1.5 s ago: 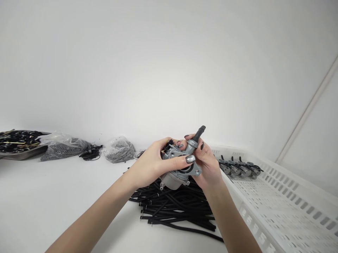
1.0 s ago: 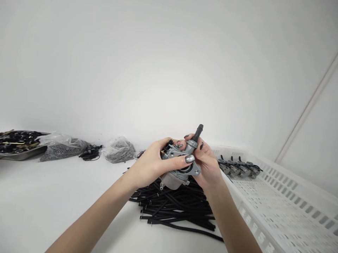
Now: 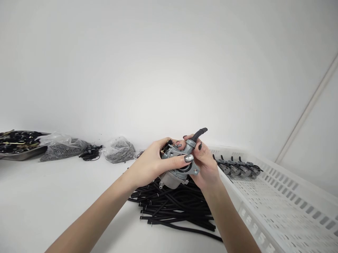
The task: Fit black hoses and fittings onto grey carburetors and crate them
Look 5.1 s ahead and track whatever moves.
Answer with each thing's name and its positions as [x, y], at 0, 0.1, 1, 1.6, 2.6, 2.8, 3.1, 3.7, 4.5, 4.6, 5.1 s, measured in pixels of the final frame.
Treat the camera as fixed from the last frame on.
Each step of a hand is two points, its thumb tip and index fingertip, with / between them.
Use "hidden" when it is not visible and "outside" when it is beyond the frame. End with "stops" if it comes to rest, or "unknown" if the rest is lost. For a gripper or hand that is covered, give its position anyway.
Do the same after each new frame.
grey carburetor: [177, 167] [178, 167] [177, 166] [177, 167] [175, 167] [174, 171] stops
metal cap fitting with curved black boot: [196, 136] [197, 136] [197, 136] [197, 135] [196, 140] [198, 142] [199, 146] [199, 146] [198, 145] [197, 143] [199, 147]
left hand: [194, 160]/[184, 152] [193, 159]/[184, 151] [192, 158]/[182, 152] [192, 162]/[181, 152] [188, 167]/[175, 157] [186, 169]/[177, 159] [187, 172]/[178, 158] [187, 169]/[178, 158] [188, 173]/[178, 159] stops
right hand: [197, 142]/[187, 139] [197, 142]/[187, 139] [196, 140]/[186, 139] [198, 142]/[186, 139] [193, 146]/[185, 144] [195, 149]/[186, 147] [191, 153]/[187, 152] [197, 151]/[182, 149] [199, 156]/[186, 151] [195, 156]/[187, 150] [199, 154]/[186, 146]

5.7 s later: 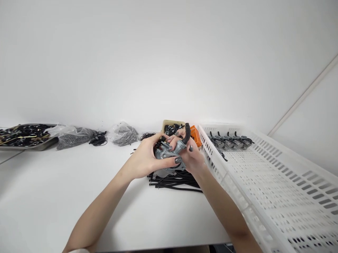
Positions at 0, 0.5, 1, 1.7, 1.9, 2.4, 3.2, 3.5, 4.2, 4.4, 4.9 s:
right hand: [185, 146]/[178, 136] [183, 144]/[176, 140] [184, 144]/[175, 134] [185, 144]/[175, 138] [184, 147]/[178, 139] [184, 146]/[178, 143] [183, 144]/[175, 142] [184, 141]/[177, 142] [181, 137]/[184, 136] [183, 138]/[182, 134] [183, 142]/[179, 128]

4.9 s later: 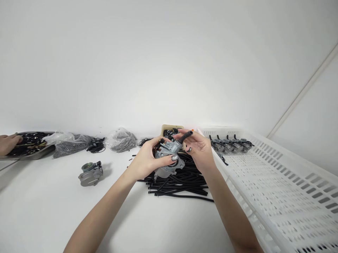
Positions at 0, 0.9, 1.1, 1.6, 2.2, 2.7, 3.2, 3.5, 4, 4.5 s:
grey carburetor: [168, 159] [164, 139] [152, 136] [133, 131] [140, 133] [148, 137] [149, 138] [150, 138] [154, 139] [163, 148]
metal cap fitting with curved black boot: [184, 137] [153, 116] [138, 115] [112, 111] [122, 111] [137, 110] [142, 112] [143, 114] [145, 114] [164, 119]
long black rubber hose: hidden hidden hidden hidden [206, 154] [207, 147] [210, 173] [203, 169] [209, 159] [197, 129]
left hand: [178, 158]/[171, 147] [149, 128]/[167, 129] [133, 126]/[154, 125] [114, 120]/[132, 119] [129, 122]/[138, 123] [147, 127]/[142, 123] [156, 133]/[142, 125] [157, 133]/[142, 126] [153, 130]/[148, 127] [164, 145]/[164, 130]
right hand: [181, 147]/[177, 132] [166, 152]/[170, 124] [165, 152]/[165, 126] [173, 152]/[170, 155] [193, 128]/[192, 120] [176, 140]/[171, 143] [167, 148]/[167, 150] [167, 147]/[167, 150] [170, 146]/[170, 146] [174, 142]/[182, 135]

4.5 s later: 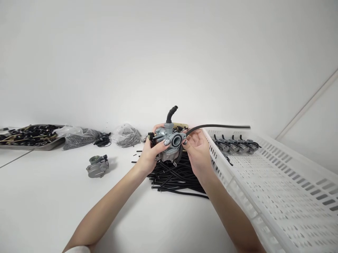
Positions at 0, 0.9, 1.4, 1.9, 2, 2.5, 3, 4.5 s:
grey carburetor: [168, 144] [169, 148] [170, 150] [171, 150] [170, 149] [161, 138] [162, 138] [167, 140]
metal cap fitting with curved black boot: [171, 115] [174, 119] [172, 121] [172, 123] [172, 121] [160, 112] [162, 115] [167, 115]
long black rubber hose: [203, 126] [167, 129] [161, 127] [158, 129] [156, 130] [164, 134] [167, 137] [167, 140]
left hand: [170, 141]/[169, 127] [156, 129]/[171, 137] [157, 124]/[176, 140] [158, 124]/[172, 139] [159, 124]/[170, 138] [161, 128]/[161, 125] [162, 129]/[158, 123] [163, 129]/[166, 130]
right hand: [180, 139]/[188, 132] [182, 148]/[178, 125] [181, 150]/[180, 118] [182, 148]/[179, 119] [183, 144]/[178, 120] [183, 133]/[180, 133] [181, 145]/[175, 145] [172, 142]/[173, 127]

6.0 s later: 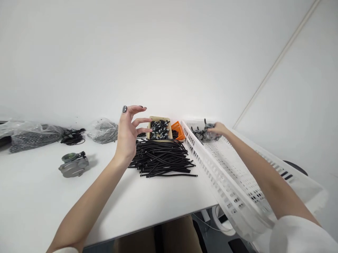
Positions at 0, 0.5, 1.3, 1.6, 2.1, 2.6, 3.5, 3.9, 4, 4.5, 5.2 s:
grey carburetor: [74, 165] [74, 165] [74, 165] [74, 165] [74, 165] [74, 165] [74, 165] [88, 167] [99, 173] [132, 186] [138, 187]
left hand: [131, 106]/[144, 110] [146, 111]/[151, 116] [157, 116]/[159, 122] [155, 115]/[158, 122] [148, 115]/[153, 119] [147, 117]/[150, 118] [89, 167]/[70, 156] [100, 171]/[87, 156] [108, 178]/[98, 158] [135, 192]/[135, 167] [136, 201]/[137, 174]

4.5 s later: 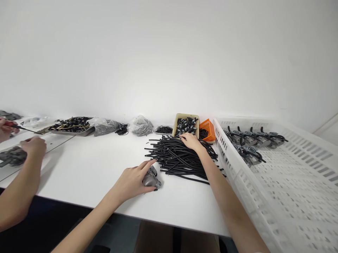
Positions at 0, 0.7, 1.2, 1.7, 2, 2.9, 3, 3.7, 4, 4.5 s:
grey carburetor: [151, 177] [155, 180] [159, 189] [159, 192] [163, 190] [176, 126] [175, 124] [165, 124] [167, 125] [169, 127]
left hand: [152, 184]/[156, 161] [153, 192]/[156, 168] [158, 197]/[159, 177] [153, 206]/[151, 174] [165, 208]/[168, 179] [189, 138]/[175, 124] [189, 135]/[174, 121] [185, 137]/[173, 123] stops
right hand: [182, 138]/[179, 137] [182, 138]/[179, 137] [182, 138]/[179, 137] [184, 137]/[180, 134] [183, 136]/[181, 135] [188, 118]/[190, 116] [191, 115]/[195, 109] [189, 119]/[186, 114] [189, 119]/[186, 116] [189, 121]/[185, 117]

